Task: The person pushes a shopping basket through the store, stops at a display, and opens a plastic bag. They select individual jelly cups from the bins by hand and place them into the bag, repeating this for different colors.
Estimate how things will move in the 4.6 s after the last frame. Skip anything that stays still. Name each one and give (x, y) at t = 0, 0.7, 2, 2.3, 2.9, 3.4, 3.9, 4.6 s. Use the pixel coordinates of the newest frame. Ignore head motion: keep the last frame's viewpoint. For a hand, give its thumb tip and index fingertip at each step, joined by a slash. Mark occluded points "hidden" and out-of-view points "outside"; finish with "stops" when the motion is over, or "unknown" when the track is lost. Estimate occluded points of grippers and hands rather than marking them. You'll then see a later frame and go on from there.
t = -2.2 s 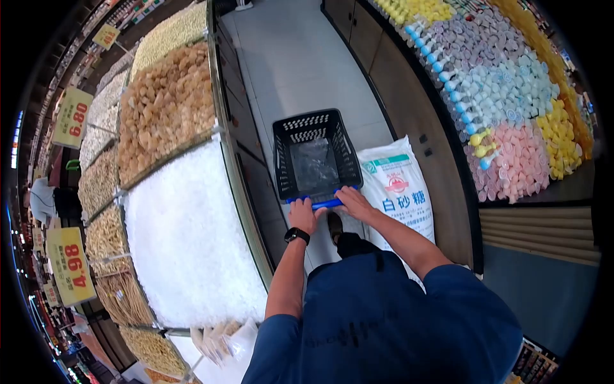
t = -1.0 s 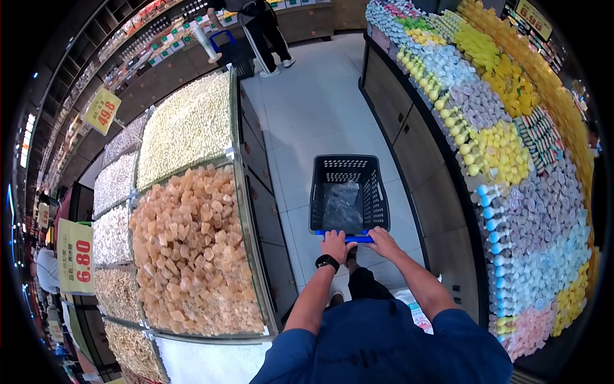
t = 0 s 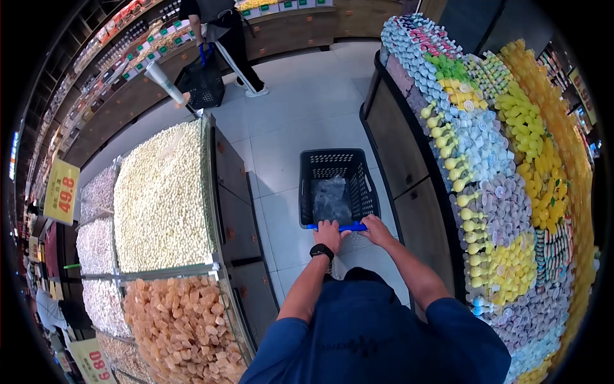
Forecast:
black shopping basket with blue handle: (338, 189) (327, 133) (327, 87) (326, 88) (331, 89) (333, 86) stops
clear plastic bag: (332, 200) (332, 200) (332, 200) (332, 200) (332, 200) (332, 200) (332, 200) (340, 91)
left hand: (349, 231)/(335, 226) (338, 129)/(326, 128) (311, 57)/(308, 56) (303, 49)/(306, 57) (304, 37)/(303, 39) (317, 29)/(315, 32) (326, 29)/(324, 27) (324, 28)/(322, 29)
right hand: (360, 233)/(363, 225) (348, 131)/(350, 125) (322, 64)/(325, 63) (310, 63)/(315, 63) (304, 50)/(309, 50) (320, 81)/(324, 84) (340, 81)/(342, 85) (344, 97)/(347, 96)

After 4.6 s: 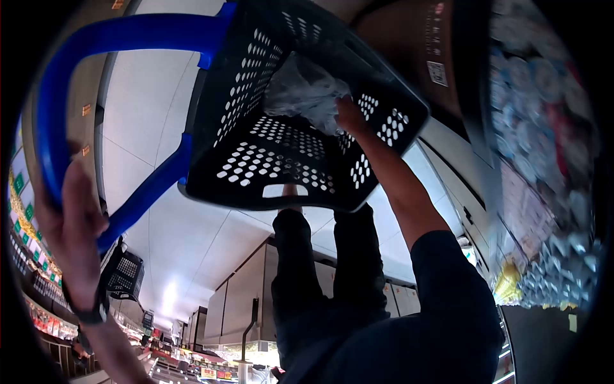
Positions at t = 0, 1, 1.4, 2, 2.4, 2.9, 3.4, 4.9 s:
black shopping basket with blue handle: (297, 110) (299, 88) stops
clear plastic bag: (307, 92) (354, 214) (401, 338) (346, 327) (385, 352) (441, 349) (439, 353) (464, 340)
left hand: (73, 169)/(76, 149) (68, 170)/(56, 159) (350, 368)/(313, 344) (296, 303)/(297, 301) outside (431, 377)/(432, 376) (428, 379)/(429, 376) (463, 347)/(463, 345)
right hand: (336, 116)/(336, 102) (376, 271)/(378, 270) (348, 380)/(348, 380) outside (409, 365)/(425, 363) (430, 368)/(433, 368) (461, 357)/(461, 353) (467, 360)/(476, 351)

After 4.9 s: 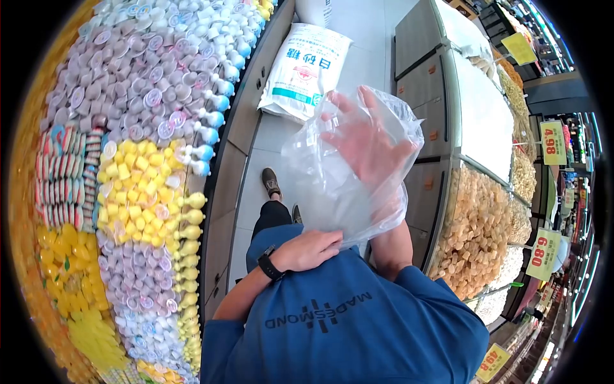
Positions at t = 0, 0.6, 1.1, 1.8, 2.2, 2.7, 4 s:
clear plastic bag: (352, 168) (269, 28) outside outside (270, 3) (244, 26) outside
left hand: (339, 250)/(336, 246) (280, 120)/(279, 119) (296, 50)/(292, 52) (295, 32)/(289, 35) (233, 1)/(241, 4) (214, 28)/(218, 26) (242, 10)/(234, 10)
right hand: (427, 145)/(359, 88) outside outside outside (269, 21)/(269, 26) (263, 7)/(252, 3) outside

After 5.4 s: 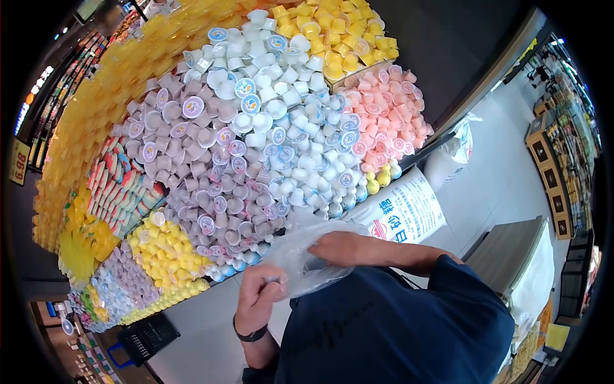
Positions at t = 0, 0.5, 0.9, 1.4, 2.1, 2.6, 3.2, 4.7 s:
clear plastic bag: (307, 254) (274, 263) (257, 276) (299, 248) (319, 219) (312, 218) (309, 238) (278, 248)
pink jelly cup: hidden hidden hidden hidden (398, 68) (311, 225) hidden hidden
left hand: (276, 285)/(271, 261) (242, 277)/(231, 259) (228, 283)/(225, 267) (255, 268)/(254, 250) (280, 240)/(280, 227) (289, 231)/(294, 220) (272, 251)/(280, 246) (265, 260)/(274, 248)
right hand: (327, 260)/(317, 254) (311, 275)/(285, 267) (277, 293)/(257, 277) (383, 121)/(384, 115) (401, 73)/(397, 64) (326, 230)/(307, 224) (341, 235)/(320, 224) (306, 248)/(294, 239)

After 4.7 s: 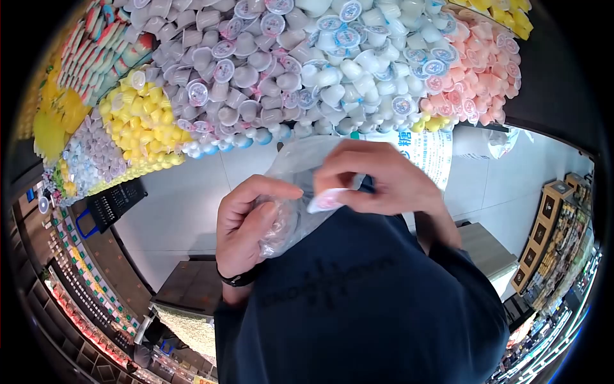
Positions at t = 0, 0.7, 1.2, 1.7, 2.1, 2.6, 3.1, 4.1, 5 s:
clear plastic bag: (299, 192) (264, 217) (261, 232) (265, 221) (230, 216) (209, 226) (217, 221) (222, 217) (187, 230)
pink jelly cup: hidden hidden (249, 222) (272, 203) (217, 208) hidden hidden hidden hidden
yellow jelly cup: hidden hidden hidden hidden hidden (234, 205) (213, 203) (218, 207) (177, 226)
left hand: (271, 205)/(291, 188) (206, 248)/(214, 246) (201, 260)/(209, 257) (204, 260)/(212, 257) (202, 249)/(212, 242) (189, 243)/(195, 236) (185, 248)/(188, 250) (175, 243)/(183, 248) (178, 251)/(178, 255)
right hand: (337, 200)/(325, 179) (294, 212)/(281, 200) unknown

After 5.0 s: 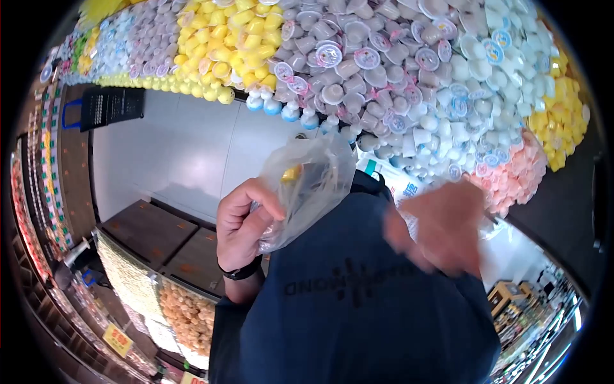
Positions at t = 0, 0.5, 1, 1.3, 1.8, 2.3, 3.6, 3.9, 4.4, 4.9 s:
clear plastic bag: (305, 187) (308, 180) (318, 185) (324, 191) (316, 197) (291, 187) (267, 187) (268, 190) (267, 182) (249, 191)
yellow jelly cup: (291, 175) (288, 174) (313, 174) (319, 179) (306, 192) (279, 180) (253, 186) (257, 188) (252, 182) hidden
white jelly cup with blue lid: hidden hidden hidden hidden hidden (395, 124) (260, 171) (264, 174) hidden hidden
left hand: (268, 205)/(272, 211) (273, 202)/(277, 209) (270, 199)/(266, 208) (268, 207)/(265, 216) (266, 208)/(266, 219) (259, 207)/(264, 211) (229, 205)/(232, 210) (226, 203)/(230, 211) (235, 204)/(237, 211) (227, 199)/(229, 201)

